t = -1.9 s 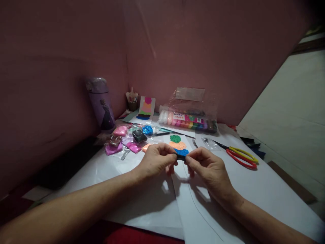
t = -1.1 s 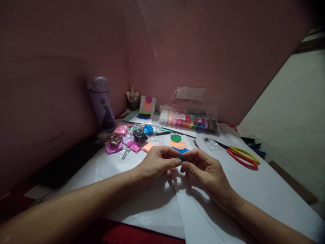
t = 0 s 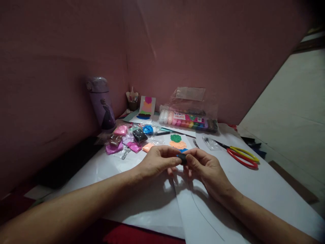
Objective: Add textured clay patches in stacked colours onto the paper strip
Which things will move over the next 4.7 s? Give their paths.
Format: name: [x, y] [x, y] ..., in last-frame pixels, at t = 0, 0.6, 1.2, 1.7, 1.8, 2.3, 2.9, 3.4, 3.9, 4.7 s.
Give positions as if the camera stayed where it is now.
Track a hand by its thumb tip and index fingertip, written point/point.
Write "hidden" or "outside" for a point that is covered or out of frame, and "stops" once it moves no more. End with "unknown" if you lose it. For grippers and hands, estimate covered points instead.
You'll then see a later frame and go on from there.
small lump of black clay: [182, 159] [182, 159] [184, 156] [181, 159] [181, 160] [182, 152] [181, 158] [183, 158] [183, 156] [181, 158]
left hand: [185, 161]/[186, 158] [182, 161]/[178, 160] [182, 158]/[183, 154] [181, 163]/[180, 160] [180, 163]/[179, 162] [177, 152]/[176, 154] [183, 161]/[184, 162] [182, 159]/[178, 161] [182, 159]/[183, 152] [185, 161]/[182, 166]
right hand: [185, 155]/[184, 158] [185, 157]/[187, 160] [188, 153]/[185, 156] [182, 162]/[183, 163] [182, 161]/[184, 164] [189, 151]/[190, 153] [182, 159]/[182, 158] [187, 156]/[191, 159] [187, 154]/[185, 154] [183, 158]/[183, 161]

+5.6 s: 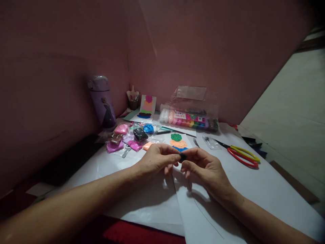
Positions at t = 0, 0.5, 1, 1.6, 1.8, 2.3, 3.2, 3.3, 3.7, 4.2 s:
small lump of black clay: [183, 157] [181, 158] [184, 153] [183, 158] [181, 158] [183, 152] [184, 153] [183, 151] [184, 160] [180, 158]
left hand: [184, 157]/[182, 157] [183, 162]/[179, 162] [180, 153]/[181, 151] [184, 159]/[182, 162] [184, 159]/[182, 162] [180, 153]/[181, 151] [182, 153]/[177, 157] [179, 151]/[177, 155] [185, 160]/[186, 159] [184, 163]/[181, 163]
right hand: [181, 161]/[181, 157] [182, 158]/[183, 160] [190, 150]/[190, 152] [182, 160]/[183, 156] [182, 159]/[182, 159] [189, 150]/[188, 151] [189, 152]/[192, 154] [191, 150]/[191, 151] [183, 157]/[184, 156] [181, 161]/[185, 163]

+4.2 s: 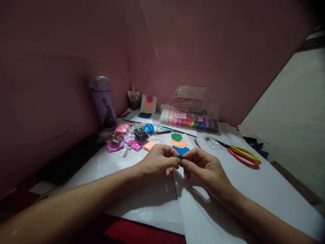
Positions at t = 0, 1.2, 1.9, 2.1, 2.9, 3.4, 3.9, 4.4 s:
small lump of black clay: [180, 158] [181, 159] [184, 157] [182, 157] [181, 150] [186, 162] [182, 157] [181, 151]
left hand: [184, 162]/[181, 163] [182, 163]/[181, 160] [185, 159]/[186, 155] [185, 159]/[185, 157] [176, 147]/[174, 149] [186, 163]/[188, 158] [183, 160]/[181, 159] [177, 150]/[173, 153]
right hand: [182, 160]/[185, 162] [182, 161]/[183, 161] [187, 153]/[186, 157] [183, 159]/[182, 156] [191, 150]/[191, 153] [185, 154]/[186, 157] [182, 159]/[184, 160] [188, 152]/[191, 155]

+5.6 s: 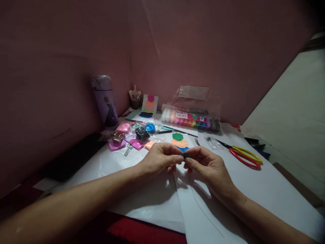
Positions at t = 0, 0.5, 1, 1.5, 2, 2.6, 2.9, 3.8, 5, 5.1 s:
left hand: [186, 158]/[184, 157] [185, 154]/[180, 157] [188, 167]/[188, 163] [185, 160]/[183, 154] [185, 157]/[182, 162] [187, 156]/[182, 159] [186, 157]/[185, 159] [178, 149]/[177, 150] [184, 156]/[181, 156] [182, 152]/[178, 153]
right hand: [184, 158]/[186, 155] [184, 160]/[187, 158] [184, 161]/[188, 161] [182, 164]/[180, 151] [183, 164]/[182, 159] [184, 162]/[183, 158] [183, 164]/[183, 159] [192, 151]/[194, 153] [186, 158]/[187, 159] [189, 153]/[192, 156]

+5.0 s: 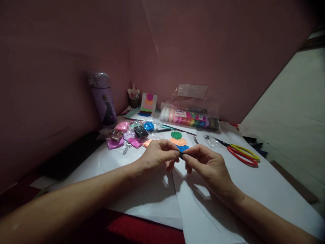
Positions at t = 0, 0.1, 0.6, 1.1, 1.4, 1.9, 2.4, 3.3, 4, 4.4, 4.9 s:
left hand: [182, 153]/[179, 153] [180, 149]/[176, 151] [182, 151]/[183, 149] [184, 157]/[184, 156] [184, 155]/[182, 153] [179, 149]/[179, 149] [184, 157]/[181, 157] [179, 150]/[176, 151] [185, 155]/[183, 153] [183, 155]/[180, 156] [177, 147]/[175, 147]
right hand: [184, 155]/[185, 156] [188, 151]/[190, 153] [187, 149]/[185, 150] [183, 155]/[182, 151] [182, 156]/[182, 155] [188, 148]/[188, 149] [181, 157]/[183, 154] [187, 150]/[189, 150] [185, 153]/[185, 152] [184, 154]/[183, 154] [188, 150]/[188, 149]

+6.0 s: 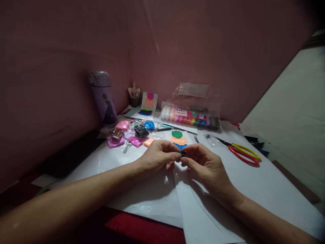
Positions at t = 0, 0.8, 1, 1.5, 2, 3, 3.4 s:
left hand: [185, 156]/[182, 156] [184, 155]/[181, 158] [179, 146]/[176, 152] [185, 155]/[184, 155] [185, 154]/[180, 158] [185, 156]/[183, 159] [183, 151]/[179, 155]
right hand: [181, 158]/[183, 153] [186, 152]/[188, 156] [191, 146]/[193, 149] [183, 155]/[184, 151] [184, 153]/[185, 155] [181, 155]/[182, 154] [188, 150]/[190, 153]

